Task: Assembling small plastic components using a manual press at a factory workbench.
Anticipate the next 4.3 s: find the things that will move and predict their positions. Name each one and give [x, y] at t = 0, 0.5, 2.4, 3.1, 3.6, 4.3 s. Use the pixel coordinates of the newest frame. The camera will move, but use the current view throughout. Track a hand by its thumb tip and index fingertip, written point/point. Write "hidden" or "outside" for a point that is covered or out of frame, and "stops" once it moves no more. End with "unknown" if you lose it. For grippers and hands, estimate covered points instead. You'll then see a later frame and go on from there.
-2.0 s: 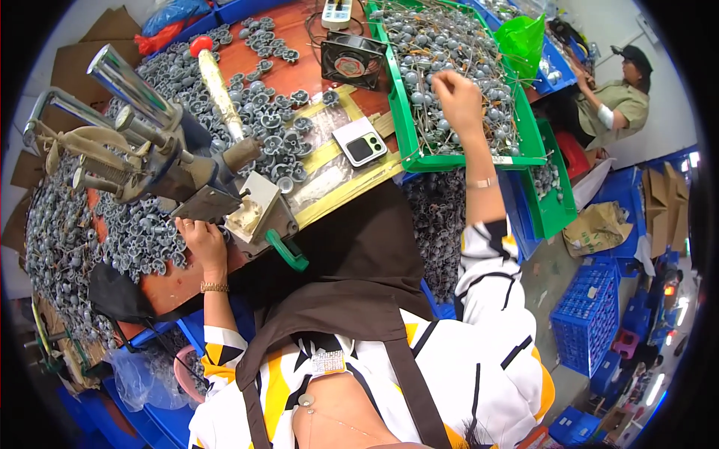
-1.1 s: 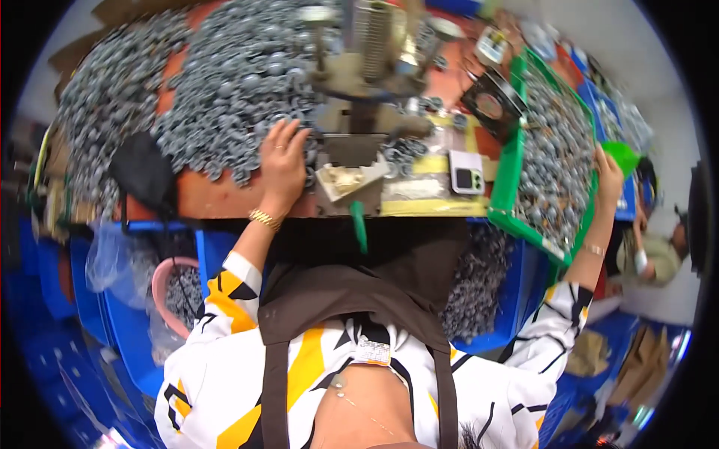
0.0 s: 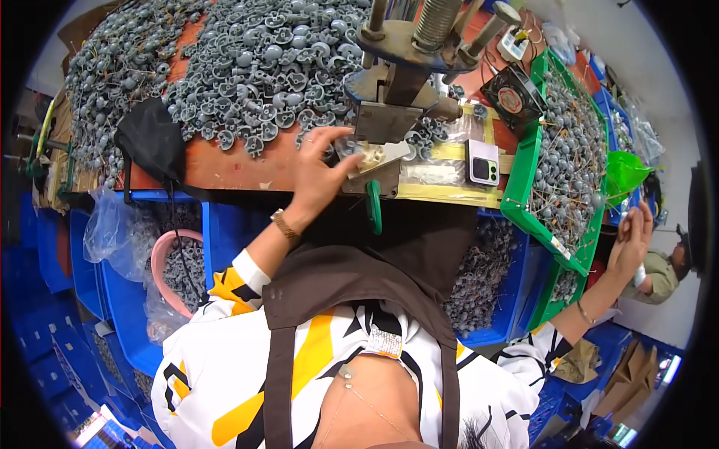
wire stem with gray ball: hidden hidden [393, 211] [398, 229] [374, 170] [375, 168]
gray plastic half shell: [343, 147] [369, 152] stops
gray plastic half shell: hidden hidden [386, 198] [387, 185] [363, 153] [368, 149]
left hand: [357, 150]/[345, 128] [331, 139]/[328, 113] [372, 201]/[383, 168] [310, 149]/[303, 133] [353, 162]/[353, 149] [357, 160]/[358, 146]
right hand: [636, 210]/[637, 197] [624, 169]/[621, 155] [391, 209]/[385, 219] [391, 184]/[389, 180] [372, 166]/[381, 153] [467, 4]/outside

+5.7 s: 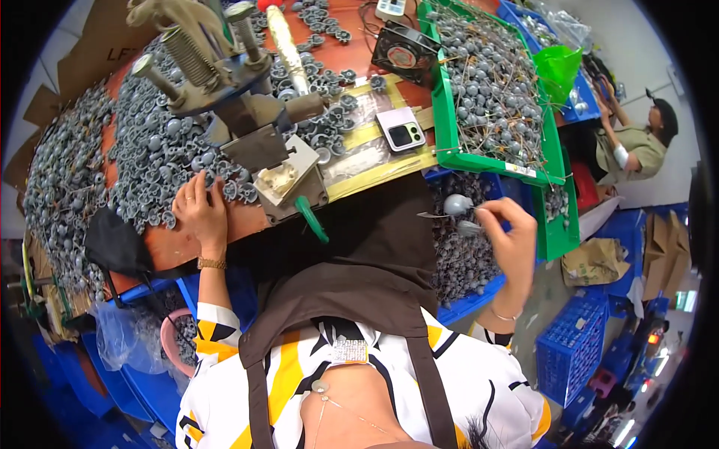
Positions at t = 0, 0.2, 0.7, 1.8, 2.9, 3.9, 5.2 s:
wire stem with gray ball: hidden hidden hidden [399, 199] [297, 215] [335, 236] [300, 178]
gray plastic half shell: [207, 180] [207, 178] [261, 191] [280, 176] stops
gray plastic half shell: hidden hidden hidden [162, 136] [270, 191] [327, 205] [285, 172]
left hand: [215, 184]/[204, 172] [212, 185]/[203, 170] [270, 197]/[262, 185] [173, 145]/[166, 134] [257, 191]/[270, 172] [308, 221]/[316, 211] [281, 186]/[277, 172]
right hand: [474, 208]/[477, 206] [514, 167]/[515, 167] [498, 60]/[495, 65] [420, 171]/[416, 163] [307, 222]/[318, 240] [339, 196]/[329, 202] [318, 152]/[319, 152]

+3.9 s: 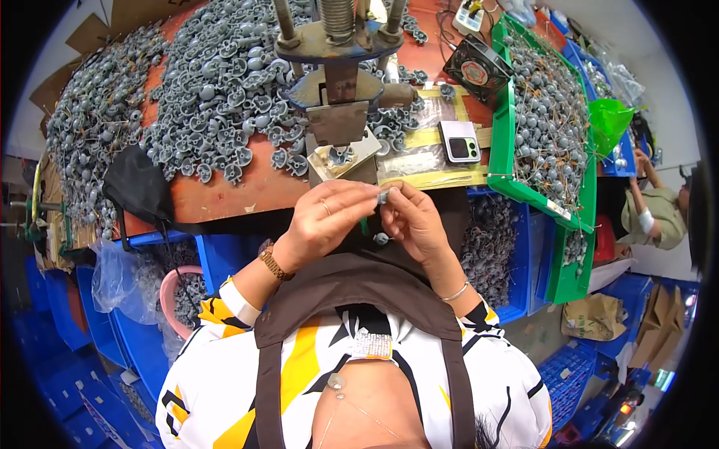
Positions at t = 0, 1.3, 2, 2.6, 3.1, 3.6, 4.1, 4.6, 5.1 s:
press lever with red knob: hidden hidden [416, 192] [393, 85] [376, 31] [376, 31] [376, 31] hidden hidden
wire stem with gray ball: [382, 230] [357, 164] [350, 169] [351, 168] [513, 244] hidden hidden hidden hidden
wire stem with gray ball: hidden hidden hidden hidden hidden hidden hidden [464, 205] [427, 215]
gray plastic half shell: [383, 198] [343, 154] [345, 156] [339, 154] hidden hidden hidden hidden hidden
gray plastic half shell: hidden hidden hidden hidden [260, 137] [249, 136] [272, 146] [342, 155] [340, 155]
left hand: [361, 209]/[375, 200] [335, 166]/[335, 152] [336, 168]/[333, 152] [280, 170]/[272, 153] [271, 155]/[274, 139] [245, 145]/[240, 132] [262, 139]/[268, 133] [345, 166]/[337, 153] [289, 157]/[301, 131]
right hand: [396, 191]/[384, 195] [383, 142]/[383, 143] [376, 262]/[411, 244] [354, 173]/[360, 169] [540, 241]/[543, 242] [514, 129]/[518, 133] [629, 121]/[626, 116] [503, 190]/[500, 181] [435, 210]/[432, 218]

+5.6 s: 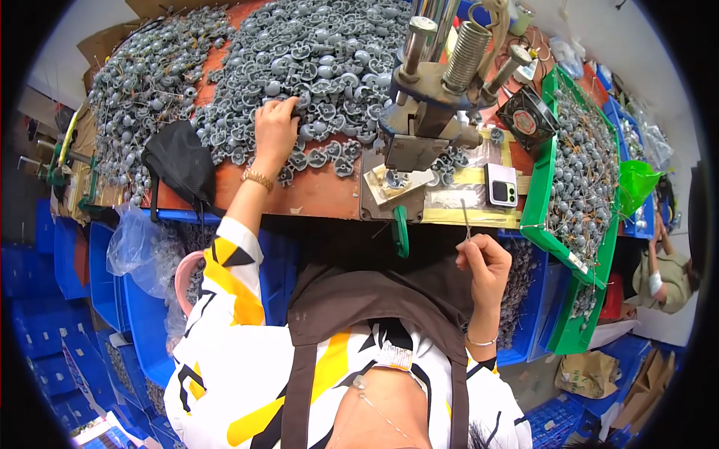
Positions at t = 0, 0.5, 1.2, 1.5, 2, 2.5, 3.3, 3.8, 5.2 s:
press lever with red knob: hidden hidden hidden hidden hidden hidden [456, 91] [464, 226] [437, 68]
wire stem with gray ball: [467, 233] [423, 233] [405, 226] [417, 259] [420, 220] [400, 214] [413, 223] [411, 220] hidden
gray plastic half shell: [299, 107] [335, 150] [402, 210] [407, 221] [416, 219] [396, 210] [396, 177] [397, 180] hidden
left hand: [296, 119]/[297, 99] [332, 155]/[337, 139] [396, 216]/[412, 197] [386, 218]/[399, 210] [348, 192]/[359, 180] [394, 222]/[398, 207] [385, 188]/[387, 176] [387, 189]/[387, 178] [318, 167]/[321, 155]
right hand: [468, 244]/[461, 246] [429, 241]/[427, 252] [407, 221]/[402, 235] [427, 219]/[418, 217] [422, 214]/[414, 209] [400, 209]/[404, 205] [478, 87]/[467, 79] [430, 270]/[457, 271] [582, 208]/[576, 205]

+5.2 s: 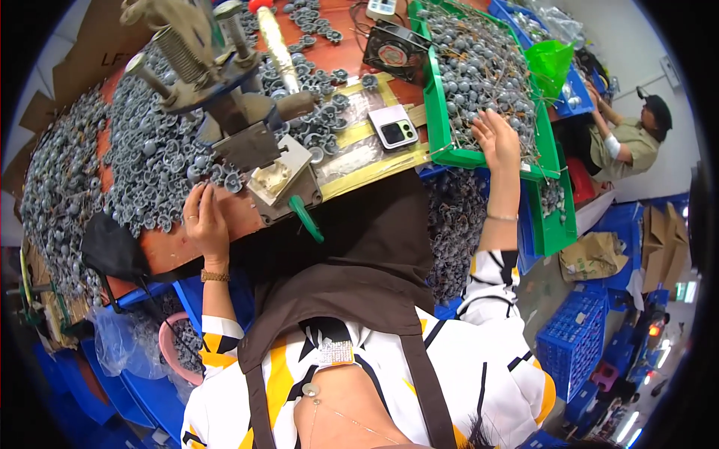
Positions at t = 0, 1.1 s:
gray plastic half shell: [207, 182] [277, 174]
left hand: [211, 197]/[208, 186] [255, 182]/[252, 168]
right hand: [492, 110]/[485, 110] [438, 200]/[433, 205]

